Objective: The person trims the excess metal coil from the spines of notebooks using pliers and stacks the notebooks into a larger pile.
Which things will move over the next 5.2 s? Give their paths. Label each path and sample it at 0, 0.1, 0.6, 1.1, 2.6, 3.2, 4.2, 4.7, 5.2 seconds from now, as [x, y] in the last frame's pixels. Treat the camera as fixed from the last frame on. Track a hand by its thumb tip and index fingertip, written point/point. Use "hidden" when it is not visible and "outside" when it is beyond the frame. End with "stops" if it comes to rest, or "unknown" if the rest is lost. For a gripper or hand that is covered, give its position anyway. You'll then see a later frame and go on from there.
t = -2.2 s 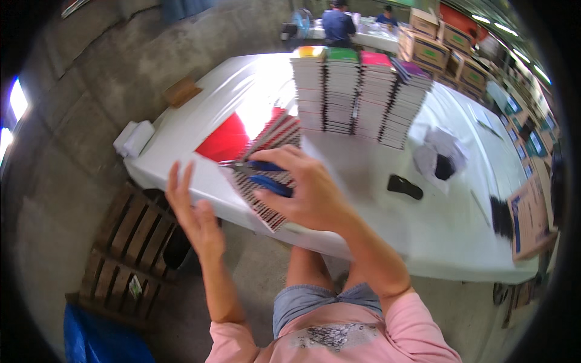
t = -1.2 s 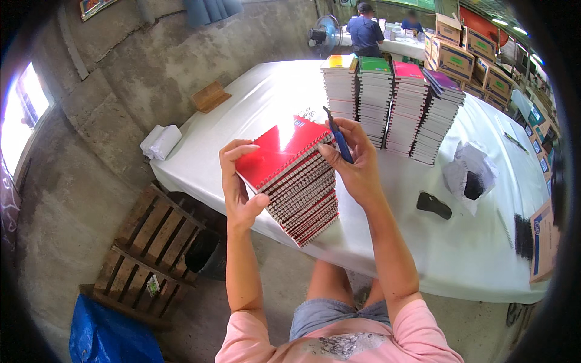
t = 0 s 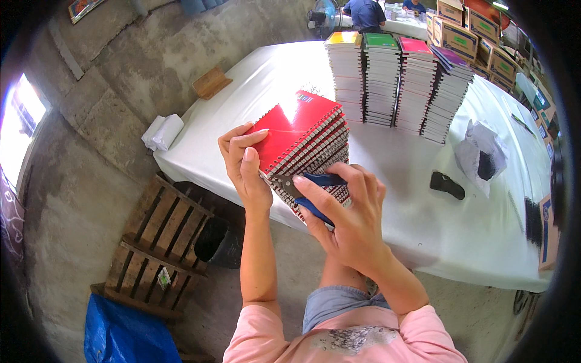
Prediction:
blue-handled cutting pliers: [307, 190] [305, 191] [311, 199] [297, 213] [298, 207] [303, 210] [307, 214] [299, 221] [304, 213]
left hand: [251, 148]/[264, 133] [250, 148]/[264, 134] [242, 147]/[260, 134] [239, 150]/[259, 135] [235, 146]/[252, 130] [228, 145]/[251, 130] [225, 147]/[250, 127] [222, 146]/[247, 129] [219, 145]/[245, 125]
right hand: [310, 212]/[301, 185] [309, 212]/[301, 187] [308, 218]/[304, 187] [298, 229]/[292, 192] [301, 226]/[295, 200] [302, 223]/[302, 194] [305, 225]/[297, 212] [297, 233]/[293, 212] [304, 227]/[305, 202]

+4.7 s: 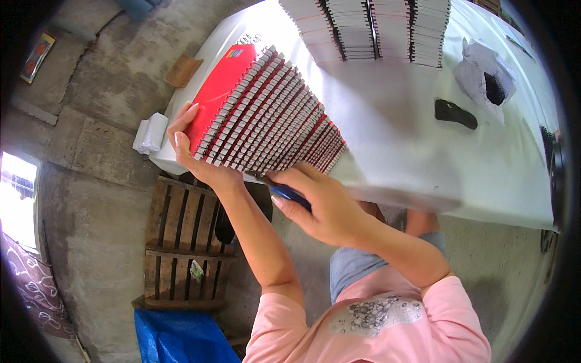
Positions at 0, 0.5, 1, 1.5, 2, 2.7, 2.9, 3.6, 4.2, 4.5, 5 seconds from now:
blue-handled cutting pliers: [282, 190] [287, 180] [284, 181] [294, 185] [291, 189] [292, 186] [303, 181] [295, 186] [300, 186] [304, 190] [304, 183]
left hand: [171, 137]/[196, 107] [169, 136]/[194, 105] [169, 132]/[193, 103] [166, 133]/[188, 102] stops
right hand: [282, 205]/[272, 182] [292, 194]/[283, 167] [293, 193]/[281, 166] [295, 201]/[288, 170] [290, 206]/[284, 178] [293, 200]/[286, 188] [303, 196]/[299, 168] [295, 203]/[290, 179] [302, 200]/[297, 175] [301, 203]/[297, 179] [308, 194]/[300, 172]

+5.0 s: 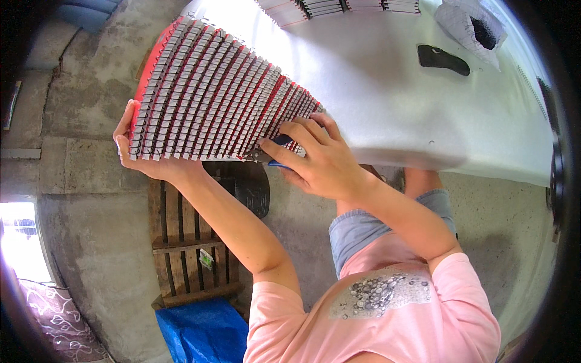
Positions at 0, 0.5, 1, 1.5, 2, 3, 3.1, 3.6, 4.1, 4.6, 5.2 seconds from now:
blue-handled cutting pliers: [276, 157] [276, 162] [281, 165] [278, 169] [283, 165] [288, 163] [289, 162] [287, 167] [289, 166] [292, 171] [296, 165]
right hand: [284, 169]/[268, 147] [274, 177]/[268, 162] [288, 179]/[275, 154] [278, 190]/[271, 168] [290, 178]/[278, 155] [291, 176]/[282, 150] [291, 177]/[282, 150] [288, 185]/[281, 165] [295, 179]/[284, 154] [287, 185]/[283, 166] [297, 176]/[290, 153]

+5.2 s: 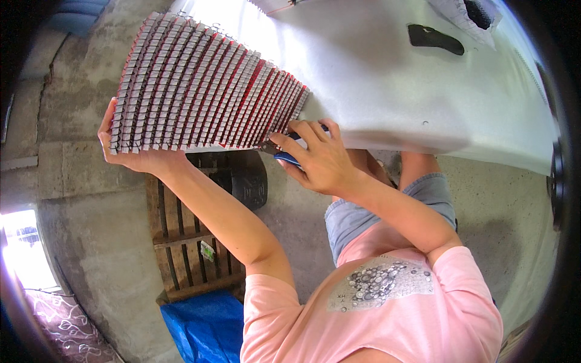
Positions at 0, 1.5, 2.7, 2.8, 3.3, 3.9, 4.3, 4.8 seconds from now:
blue-handled cutting pliers: [284, 151] [288, 151] [291, 150] [290, 150] [291, 154] [290, 152] [295, 157] [292, 153]
left hand: [100, 139]/[112, 102] [100, 143]/[112, 103] [99, 145]/[110, 105] [100, 146]/[110, 105] [99, 151]/[110, 108] [99, 149]/[107, 108] [97, 150]/[108, 107] [98, 150]/[104, 112]
right hand: [286, 162]/[277, 139] [289, 165]/[282, 140] [296, 161]/[284, 139] [296, 162]/[282, 141] [289, 163]/[287, 156] [297, 163]/[285, 144] [297, 166]/[292, 150] [297, 163]/[291, 147]

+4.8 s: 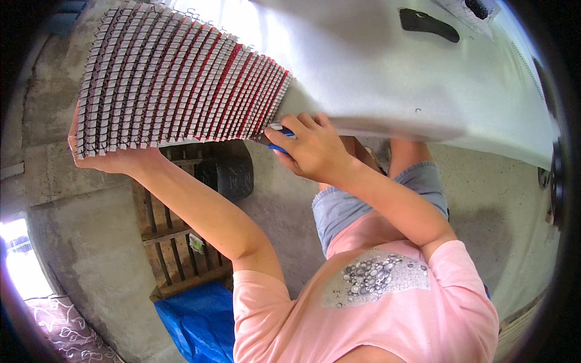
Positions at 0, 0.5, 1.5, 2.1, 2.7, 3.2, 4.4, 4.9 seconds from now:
stack of red spiral notebooks: [172, 82] [173, 79] [173, 78] [174, 77] [171, 79] [165, 84] [202, 77] [249, 38]
blue-handled cutting pliers: [275, 142] [283, 141] [287, 142] [284, 142] [285, 142] [280, 141] [408, 57] [408, 57]
left hand: [72, 151]/[77, 111] [72, 147]/[77, 106] [71, 145]/[79, 103] [73, 142]/[81, 102] [71, 149]/[76, 106] [70, 162]/[71, 113] [196, 99]/[210, 82] [224, 105]/[241, 86]
right hand: [280, 152]/[274, 135] [289, 153]/[278, 131] [296, 154]/[286, 133] [282, 155]/[279, 143] [293, 150]/[285, 132] [290, 150]/[286, 137] [307, 88]/[301, 86] [283, 50]/[277, 61]

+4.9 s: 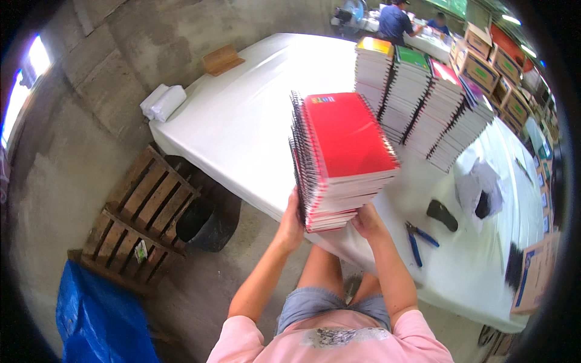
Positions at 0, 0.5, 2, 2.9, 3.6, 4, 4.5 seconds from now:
stack of red spiral notebooks: [340, 162] [343, 159] [351, 169] [330, 165] [323, 163] [323, 164] [310, 159]
left hand: [293, 192]/[307, 186] [298, 207]/[278, 186] [302, 242]/[301, 228] [259, 164]/[276, 157] [271, 166]/[283, 162] [274, 164]/[285, 161] [286, 188]/[291, 181]
right hand: [354, 187]/[341, 188] [365, 201]/[358, 190] [359, 205]/[350, 194] [414, 173]/[382, 143] [387, 185]/[380, 133] [398, 196]/[394, 143] [346, 231]/[359, 203]

